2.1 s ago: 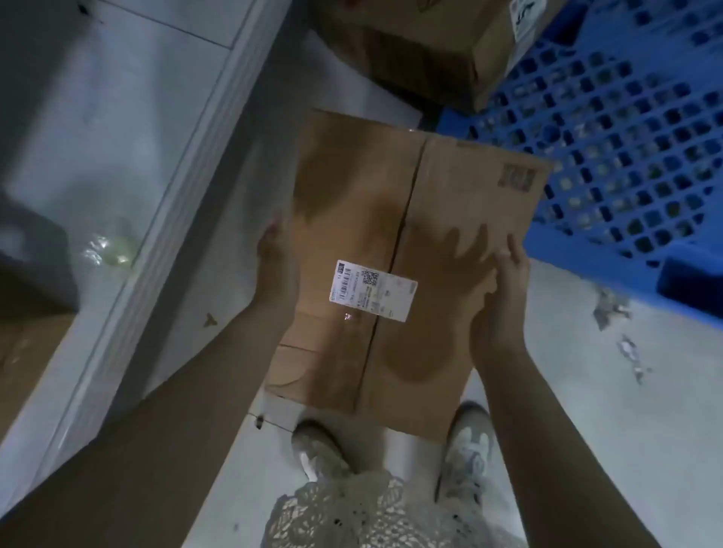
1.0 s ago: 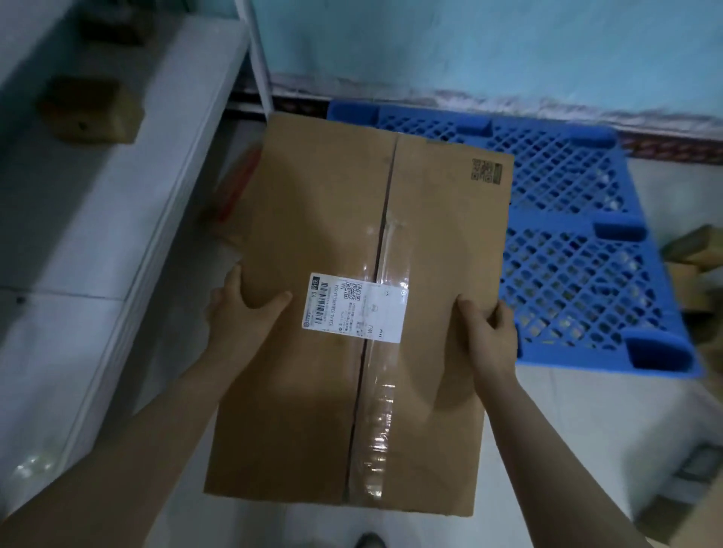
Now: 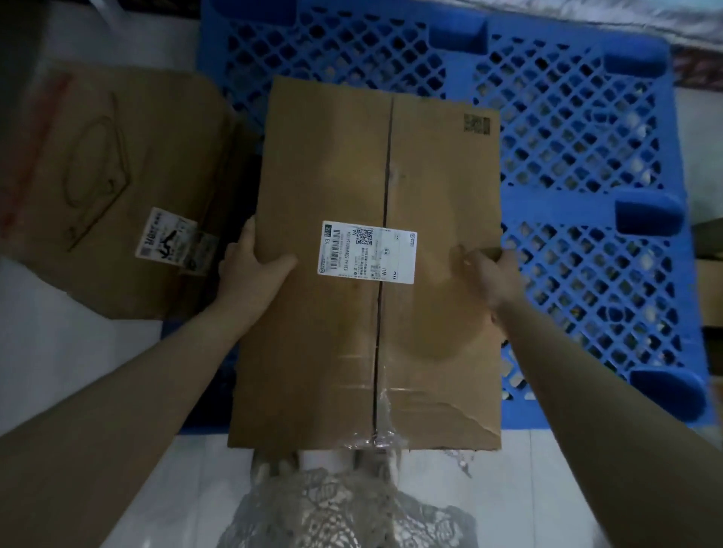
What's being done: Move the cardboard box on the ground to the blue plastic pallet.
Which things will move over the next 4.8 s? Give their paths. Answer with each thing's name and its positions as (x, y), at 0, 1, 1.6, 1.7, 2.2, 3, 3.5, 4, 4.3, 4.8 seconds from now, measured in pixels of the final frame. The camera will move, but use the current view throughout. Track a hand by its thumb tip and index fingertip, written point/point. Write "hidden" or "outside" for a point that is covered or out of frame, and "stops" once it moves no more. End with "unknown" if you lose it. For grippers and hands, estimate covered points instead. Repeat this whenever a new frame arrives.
induction cooker box with red print: (119, 186) (145, 190) (171, 191) (166, 189) (169, 196) (213, 86) (370, 144) (389, 277) (389, 300) (489, 389)
left hand: (299, 250)/(267, 206) (97, 275)/(122, 272) (108, 249)/(56, 265) (116, 248)/(53, 273) (56, 278)/(61, 301) (66, 207)/(49, 217) (226, 251)/(140, 192) (231, 398)/(172, 327) (245, 416)/(197, 342) (477, 435)/(472, 283)
right hand: (463, 247)/(488, 252) (255, 133)/(279, 109) (146, 117)/(178, 69) (155, 128)/(186, 77) (137, 102)/(189, 97) outside (575, 229)/(609, 233) (553, 400)/(587, 405) (535, 421)/(558, 404) outside

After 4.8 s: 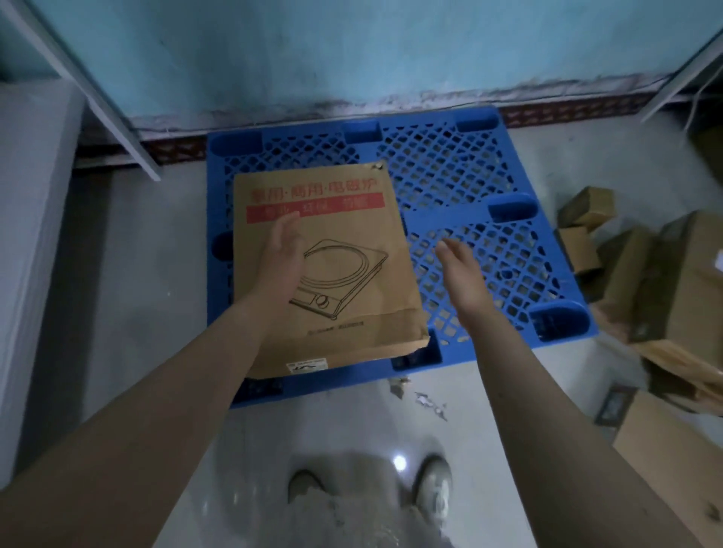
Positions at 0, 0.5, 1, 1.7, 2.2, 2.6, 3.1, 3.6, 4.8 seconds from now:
taped cardboard box with white and yellow label: (683, 294) (683, 294) (683, 294) (683, 294) (683, 294) (683, 294) (683, 294) (703, 312) outside
left hand: (301, 230)/(300, 208) outside unknown
right hand: (440, 239)/(443, 237) outside unknown

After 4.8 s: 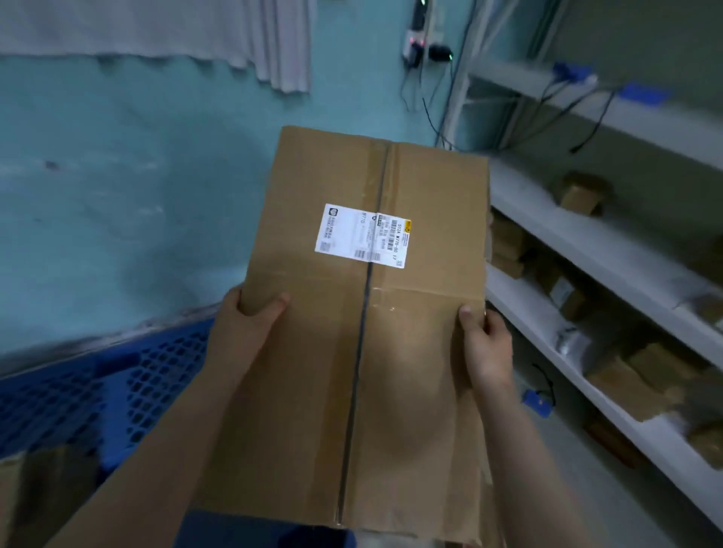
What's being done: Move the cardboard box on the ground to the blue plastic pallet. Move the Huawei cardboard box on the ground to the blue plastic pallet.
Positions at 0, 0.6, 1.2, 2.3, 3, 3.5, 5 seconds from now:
taped cardboard box with white and yellow label: (361, 333) outside outside (145, 513) (140, 518) (119, 531) (119, 531)
left hand: (286, 291)/(254, 281) outside outside (89, 539)/(70, 545) (98, 543)/(79, 531) (106, 439)/(112, 425) unknown
right hand: (468, 302)/(469, 302) (46, 350)/(67, 351) (104, 414)/(125, 413) (209, 470)/(221, 470) (206, 474)/(222, 461) (173, 426)/(177, 411) unknown

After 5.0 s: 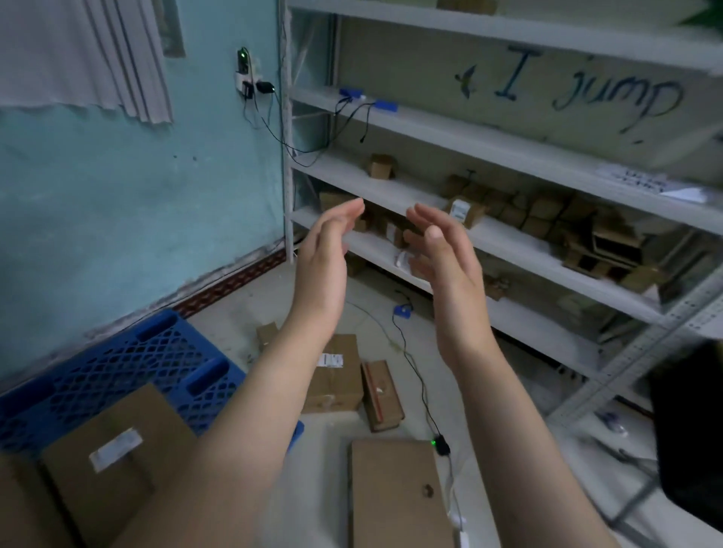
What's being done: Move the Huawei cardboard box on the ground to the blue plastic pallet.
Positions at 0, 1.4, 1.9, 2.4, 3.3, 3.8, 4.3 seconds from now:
flat Huawei cardboard box: (398, 495) (398, 495) (398, 495) (399, 497) (451, 405) (428, 290) (207, 276)
left hand: (337, 217)/(363, 196) (439, 357)/(450, 361) (427, 441)/(432, 444) (412, 462)/(405, 435) (437, 373)/(421, 347) (392, 258)/(360, 238) (144, 264)/(89, 260)
right hand: (428, 227)/(413, 207) (488, 403)/(485, 394) (447, 512)/(456, 514) (426, 525)/outside (499, 426)/(530, 431) (493, 288)/(527, 273) (273, 240)/(297, 215)

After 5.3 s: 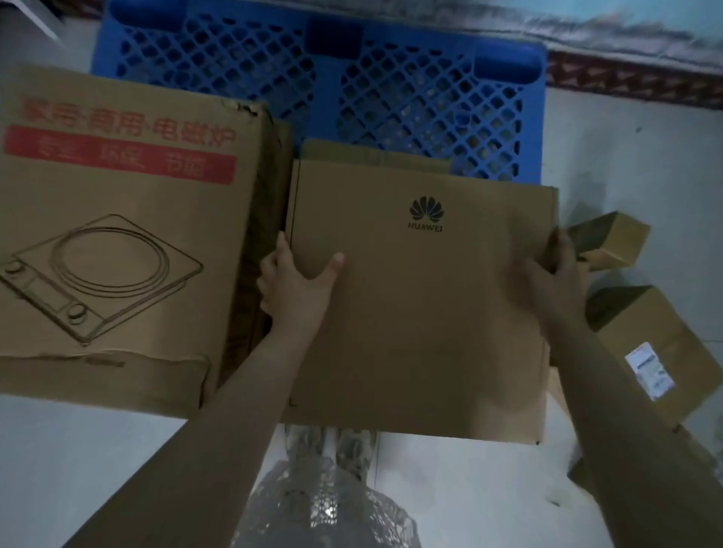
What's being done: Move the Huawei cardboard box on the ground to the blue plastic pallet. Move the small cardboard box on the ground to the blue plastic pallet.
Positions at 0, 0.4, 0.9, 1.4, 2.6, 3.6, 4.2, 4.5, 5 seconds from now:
flat Huawei cardboard box: (416, 299) (379, 291) (376, 286) (377, 290) (428, 296) stops
left hand: (340, 251)/(275, 230) (315, 267)/(270, 241) stops
right hand: (522, 254)/(561, 226) (456, 264)/(492, 243) (445, 265)/(483, 247) (444, 264)/(486, 244) unknown

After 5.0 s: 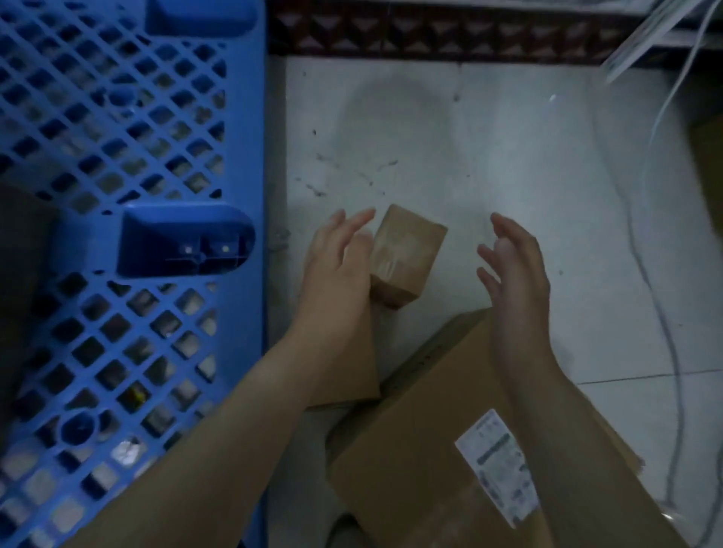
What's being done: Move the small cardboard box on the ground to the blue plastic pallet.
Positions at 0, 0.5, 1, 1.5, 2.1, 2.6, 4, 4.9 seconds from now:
small taped cardboard box: (404, 254) (428, 236) (425, 202) (26, 121) outside (6, 217) outside outside
small plain cardboard box: (352, 367) (352, 367) (352, 367) (352, 367) (352, 367) (352, 367) (352, 367) (348, 310)
left hand: (360, 228)/(378, 201) (384, 261)/(388, 240) unknown
right hand: (502, 238)/(493, 213) (436, 237)/(476, 221) unknown

